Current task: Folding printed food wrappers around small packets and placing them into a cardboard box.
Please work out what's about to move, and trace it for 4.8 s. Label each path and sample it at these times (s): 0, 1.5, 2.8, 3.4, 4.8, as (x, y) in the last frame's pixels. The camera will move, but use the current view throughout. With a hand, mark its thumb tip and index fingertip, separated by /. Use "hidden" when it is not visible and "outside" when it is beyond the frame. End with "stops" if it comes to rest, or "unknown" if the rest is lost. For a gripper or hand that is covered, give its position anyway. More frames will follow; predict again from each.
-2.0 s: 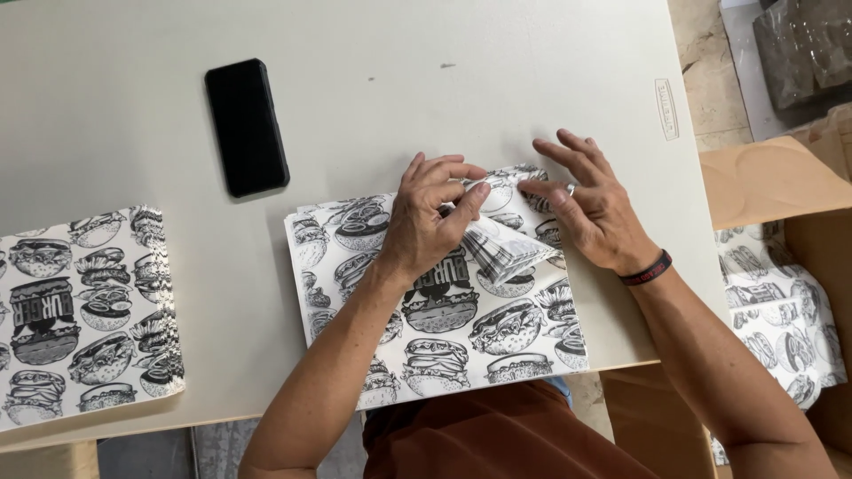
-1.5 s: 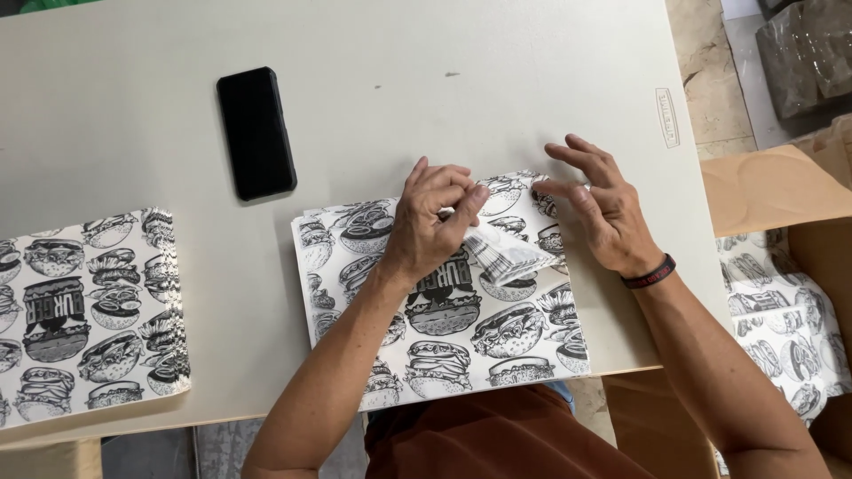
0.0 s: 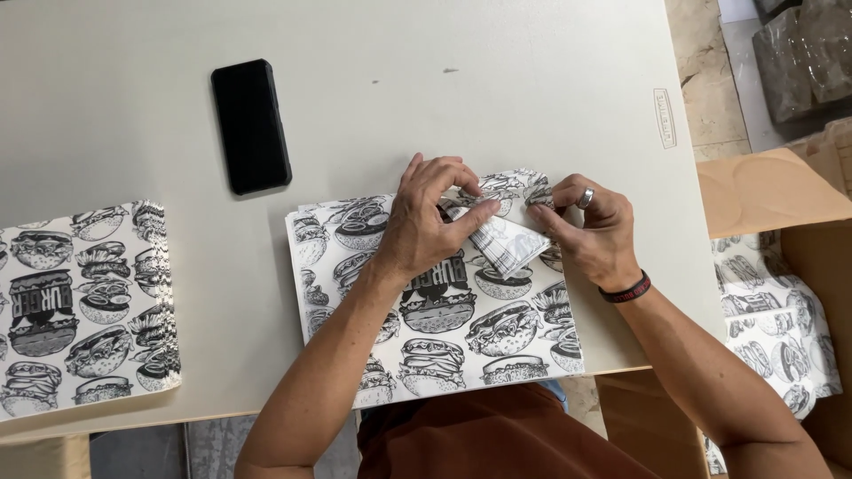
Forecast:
left hand: (496, 207)/(479, 198) (455, 179)/(482, 202) (485, 193)/(474, 227) (472, 182)/(475, 201) (486, 192)/(464, 215)
right hand: (532, 206)/(541, 216) (564, 190)/(527, 187) (559, 191)/(526, 186) (572, 190)/(532, 186) (576, 180)/(534, 174)

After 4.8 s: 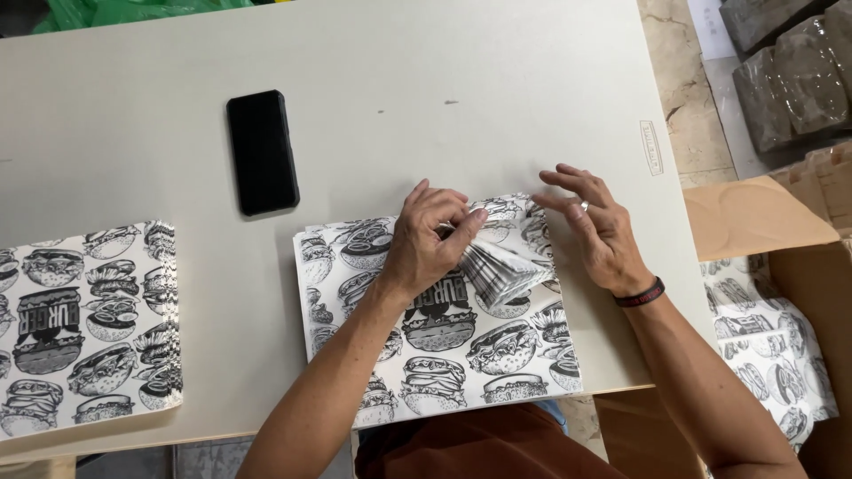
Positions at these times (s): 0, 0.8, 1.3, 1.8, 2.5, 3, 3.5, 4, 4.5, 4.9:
left hand: (486, 215)/(465, 237) (486, 216)/(467, 238) (485, 213)/(468, 240) (483, 216)/(471, 206) (485, 214)/(468, 239) (476, 206)/(470, 238) (483, 210)/(471, 237) (474, 204)/(469, 245) (485, 214)/(470, 228) (489, 213)/(467, 238)
right hand: (570, 204)/(531, 199) (556, 224)/(526, 195) (544, 221)/(519, 212) (570, 206)/(532, 203) (576, 206)/(536, 185) (564, 208)/(529, 209) (574, 208)/(529, 192) (560, 209)/(526, 210) (576, 204)/(534, 204) (554, 214)/(525, 221)

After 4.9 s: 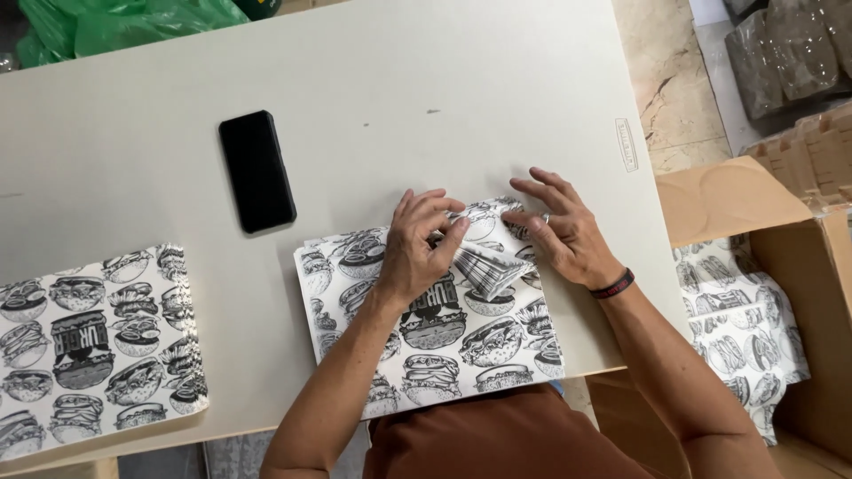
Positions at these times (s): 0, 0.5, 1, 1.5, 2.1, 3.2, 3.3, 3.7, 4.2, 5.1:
left hand: (471, 221)/(453, 243) (468, 222)/(451, 240) (469, 218)/(456, 242) (466, 228)/(449, 251) (470, 235)/(473, 231) (472, 241)/(466, 250) (468, 236)/(467, 235) (461, 225)/(473, 215) (452, 240)/(469, 230) (468, 248)/(479, 238)
right hand: (531, 219)/(506, 224) (548, 211)/(513, 209) (528, 221)/(501, 217) (511, 229)/(510, 229) (509, 230)/(518, 236) (511, 230)/(510, 230) (511, 235)/(510, 233) (520, 253)/(504, 234) (542, 248)/(518, 209) (524, 258)/(508, 244)

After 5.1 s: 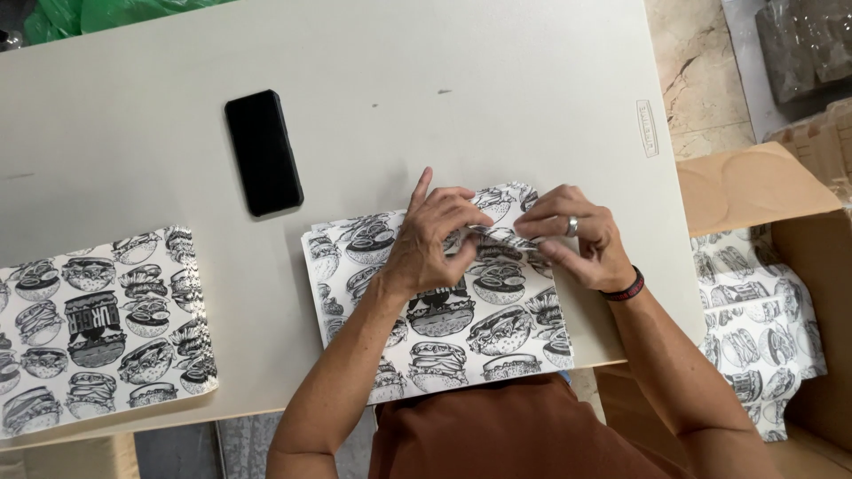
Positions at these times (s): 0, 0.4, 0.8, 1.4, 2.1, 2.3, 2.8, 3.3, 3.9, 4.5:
bunch of burger-print paper wrappers: (445, 298) (445, 298) (444, 297) (444, 297) (445, 298) (446, 297) (444, 296) (445, 298) (444, 300) (428, 305)
left hand: (477, 236)/(489, 226) (463, 208)/(463, 242) (481, 211)/(461, 230) (481, 213)/(460, 234) (480, 210)/(457, 234) (481, 211)/(457, 232) (474, 209)/(463, 228) (482, 210)/(463, 230) (480, 208)/(460, 232) (457, 242)/(465, 225)
right hand: (535, 247)/(518, 233) (535, 220)/(519, 209) (528, 223)/(505, 212) (536, 213)/(513, 208) (540, 206)/(517, 204) (534, 211)/(512, 205) (549, 203)/(521, 206) (540, 212)/(513, 212) (535, 211)/(510, 214) (510, 258)/(511, 255)

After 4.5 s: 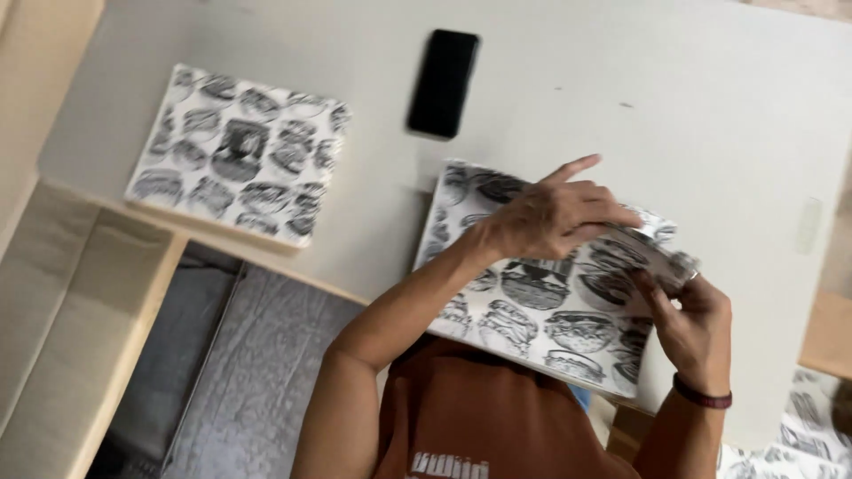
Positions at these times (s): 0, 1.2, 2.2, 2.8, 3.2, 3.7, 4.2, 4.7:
bunch of burger-print paper wrappers: (543, 277) (628, 257) (621, 254) (589, 225) (567, 254) (724, 253) outside outside
left hand: (614, 234)/(640, 219) (491, 245)/(494, 211) (477, 241)/(471, 242) (491, 226)/(474, 208) (444, 223)/(435, 190) (557, 211)/(557, 152) outside outside
right hand: (643, 278)/(642, 277) (759, 334)/(780, 322) (690, 317)/(726, 311) (768, 343)/(762, 306) (817, 361)/(728, 305) outside outside outside

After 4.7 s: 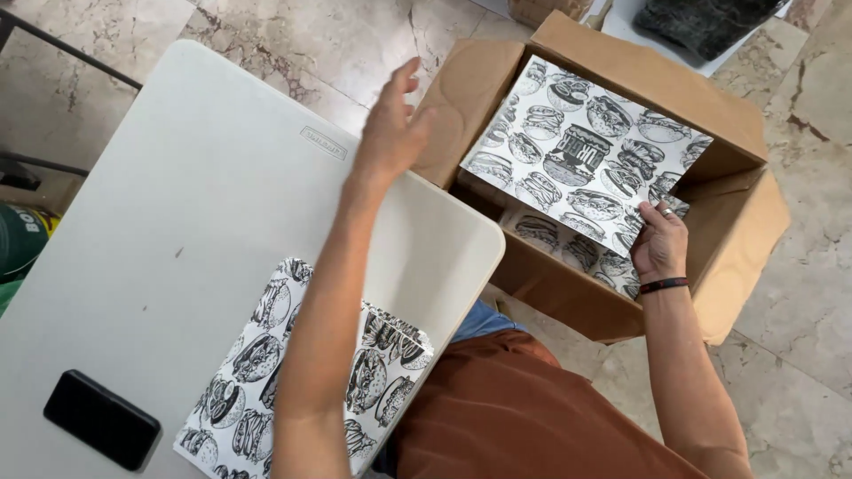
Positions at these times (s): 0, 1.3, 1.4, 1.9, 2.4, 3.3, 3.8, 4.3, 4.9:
bunch of burger-print paper wrappers: (580, 156) (564, 153) (563, 156) (550, 143) (508, 190) stops
left hand: (434, 110)/(415, 61) (311, 259)/(295, 210) (308, 269)/(291, 217) (218, 339)/(202, 310) (202, 421)/(149, 420) unknown
right hand: (642, 205)/(656, 208) (625, 186)/(635, 186) (625, 187)/(633, 189) (629, 158)/(636, 150) (318, 310)/(308, 284) (304, 244)/(294, 228) (292, 325)/(257, 283) (298, 309)/(274, 290) (297, 304)/(272, 278)

